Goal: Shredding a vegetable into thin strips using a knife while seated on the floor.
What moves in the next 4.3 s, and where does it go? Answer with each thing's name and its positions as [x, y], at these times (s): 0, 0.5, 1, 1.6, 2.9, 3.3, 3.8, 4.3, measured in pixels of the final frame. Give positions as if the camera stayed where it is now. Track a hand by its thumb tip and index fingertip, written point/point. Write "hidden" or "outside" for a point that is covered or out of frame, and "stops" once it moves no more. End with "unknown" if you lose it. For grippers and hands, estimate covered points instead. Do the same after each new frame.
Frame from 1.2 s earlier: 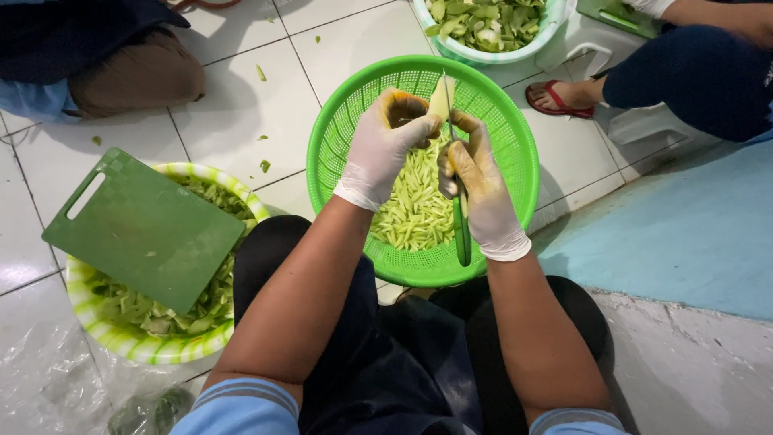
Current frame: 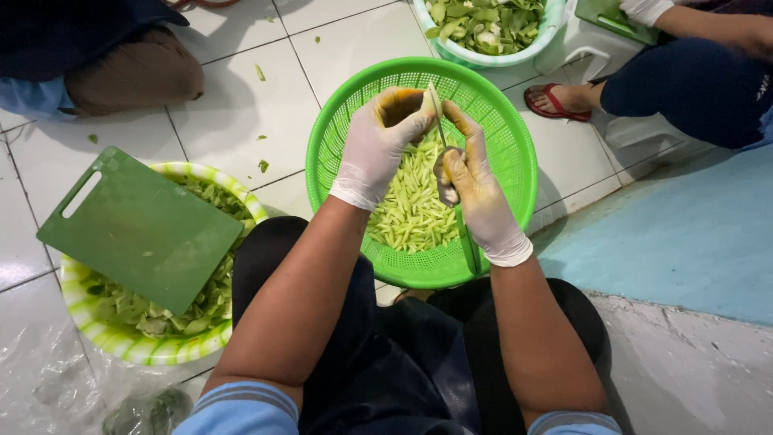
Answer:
green-handled kitchen knife: [454, 179] [456, 175] [467, 171] [467, 176] [484, 167] [445, 143] [457, 174] [452, 158]
pale green vegetable slice: [429, 105] [437, 118] [449, 123] hidden hidden hidden hidden hidden
left hand: [440, 109]/[430, 101] [449, 127]/[442, 115] [458, 132]/[451, 115] [447, 115]/[437, 103] [453, 123]/[451, 115] [458, 120]/[442, 151] [455, 129]/[433, 170] [447, 120]/[431, 154]
right hand: [455, 148]/[453, 104] [461, 143]/[455, 116] [477, 137]/[470, 123] [477, 137]/[463, 112] [496, 129]/[484, 116] [454, 130]/[460, 128] [491, 121]/[482, 124] [465, 168]/[460, 137]

